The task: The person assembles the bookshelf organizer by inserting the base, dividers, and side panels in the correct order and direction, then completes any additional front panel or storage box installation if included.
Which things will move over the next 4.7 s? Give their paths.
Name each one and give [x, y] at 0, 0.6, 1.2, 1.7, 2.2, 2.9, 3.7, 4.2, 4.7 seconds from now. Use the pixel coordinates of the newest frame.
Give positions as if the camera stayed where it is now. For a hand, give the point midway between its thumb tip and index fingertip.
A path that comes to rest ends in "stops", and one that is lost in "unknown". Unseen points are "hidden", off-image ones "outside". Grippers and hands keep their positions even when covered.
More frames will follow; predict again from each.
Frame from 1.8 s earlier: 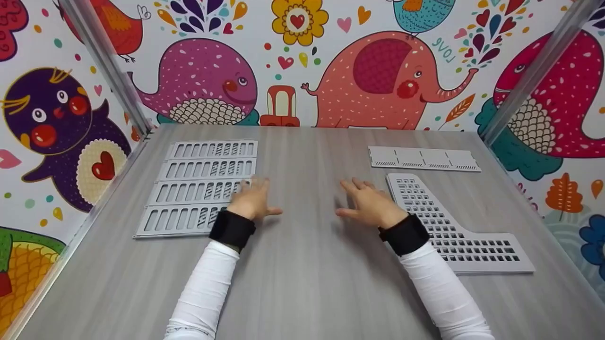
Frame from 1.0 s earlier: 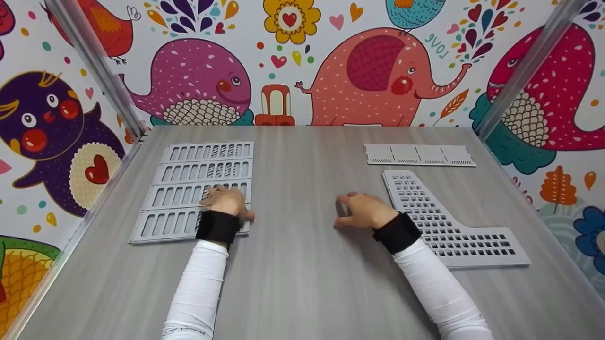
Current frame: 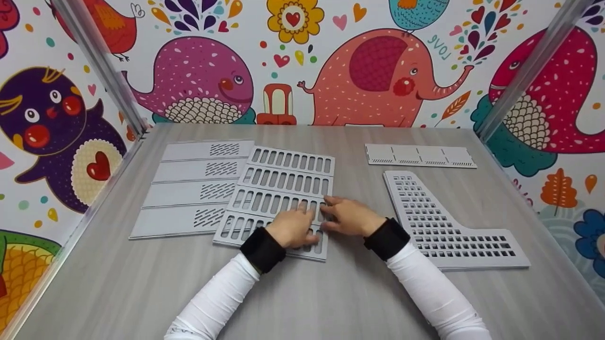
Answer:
gray slotted base panel: [282, 195] [311, 201] [316, 206] stops
gray L-shaped lattice divider: [432, 227] [432, 227] [432, 227] [432, 227] [432, 224] [412, 142] [395, 135] stops
left hand: [316, 228] [298, 216] [303, 227] [305, 232] stops
right hand: [320, 221] [355, 230] [365, 203] [392, 195] [427, 210] [419, 138] [409, 126] stops

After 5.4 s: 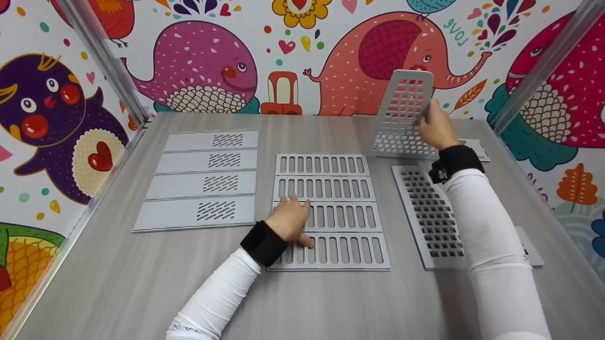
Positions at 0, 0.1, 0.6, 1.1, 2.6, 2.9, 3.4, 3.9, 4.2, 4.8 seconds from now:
gray L-shaped lattice divider: [406, 127] [406, 127] [405, 127] [402, 125] [371, 122] [372, 124] [364, 123] [353, 122] [343, 122] [338, 122]
right hand: [420, 116] [420, 115] [420, 115] [418, 121] [390, 133] [409, 140] [401, 142] [391, 145] [382, 146] [381, 148]

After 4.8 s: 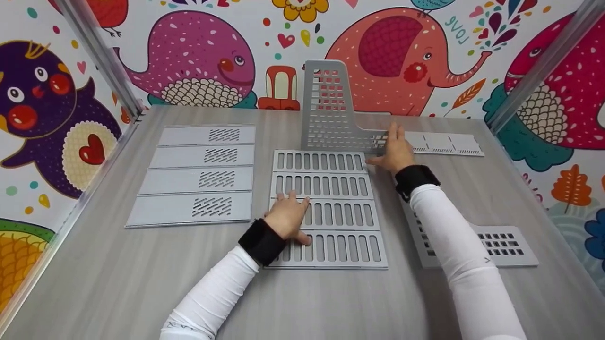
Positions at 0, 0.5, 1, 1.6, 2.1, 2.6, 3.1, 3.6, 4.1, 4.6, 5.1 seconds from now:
gray L-shaped lattice divider: [337, 119] [336, 119] [335, 117] [337, 118] [330, 118] [320, 118] [311, 118] stops
gray L-shaped lattice divider: [420, 228] [420, 228] [420, 228] [420, 228] [420, 228] [420, 228] [420, 228] [420, 228] [420, 228] [429, 217] [440, 201]
right hand: [380, 146] [379, 158] [378, 160] [381, 158] [378, 156] [372, 158] [368, 159] [367, 158] [405, 176] [424, 203] [425, 172]

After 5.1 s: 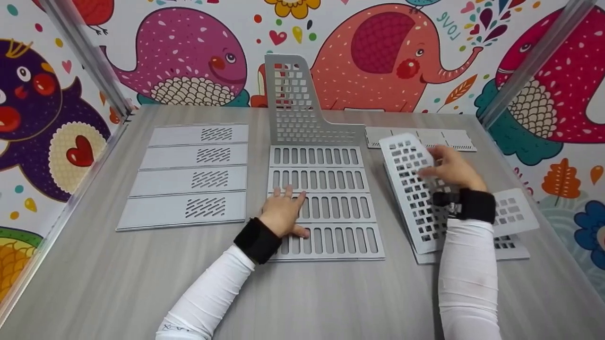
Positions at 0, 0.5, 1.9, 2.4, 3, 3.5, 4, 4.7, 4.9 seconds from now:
gray L-shaped lattice divider: [435, 198] [418, 147] [394, 137] [393, 135] [393, 136] [393, 135] [392, 136] [393, 137] [389, 134]
right hand: [419, 168] [428, 121] [407, 122] [403, 133] [401, 132] [400, 132] [399, 135] [439, 147] [436, 148]

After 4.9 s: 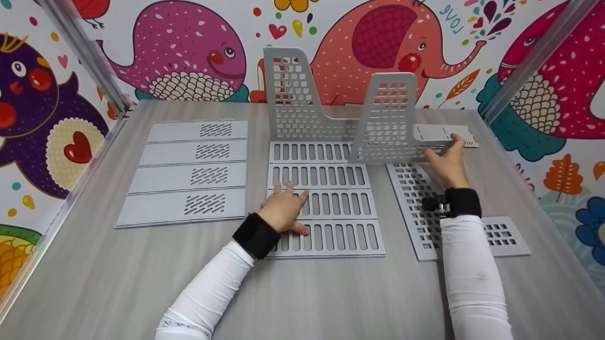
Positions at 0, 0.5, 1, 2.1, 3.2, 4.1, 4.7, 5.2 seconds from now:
gray L-shaped lattice divider: [390, 130] [373, 129] [357, 130] [321, 131] [305, 127] [309, 121] stops
gray L-shaped lattice divider: [429, 218] [429, 218] [429, 218] [429, 218] [429, 218] [429, 218] [430, 214] [434, 204]
left hand: [309, 216] [308, 217] [308, 216] [308, 216] [308, 216] [307, 216] [306, 211] [304, 228]
right hand: [438, 144] [425, 148] [407, 151] [379, 159] [366, 172] [401, 171] [422, 199] [422, 185]

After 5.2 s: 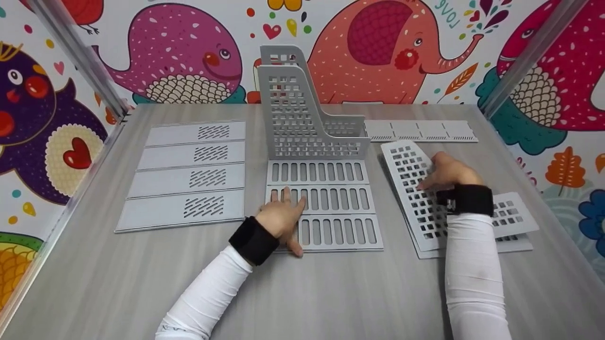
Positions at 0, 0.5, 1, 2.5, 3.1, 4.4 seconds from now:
gray L-shaped lattice divider: [433, 201] [434, 178] [423, 148] [404, 142] [397, 141] [366, 141]
right hand: [422, 181] [423, 149] [424, 127] [417, 151] [404, 152] [413, 168]

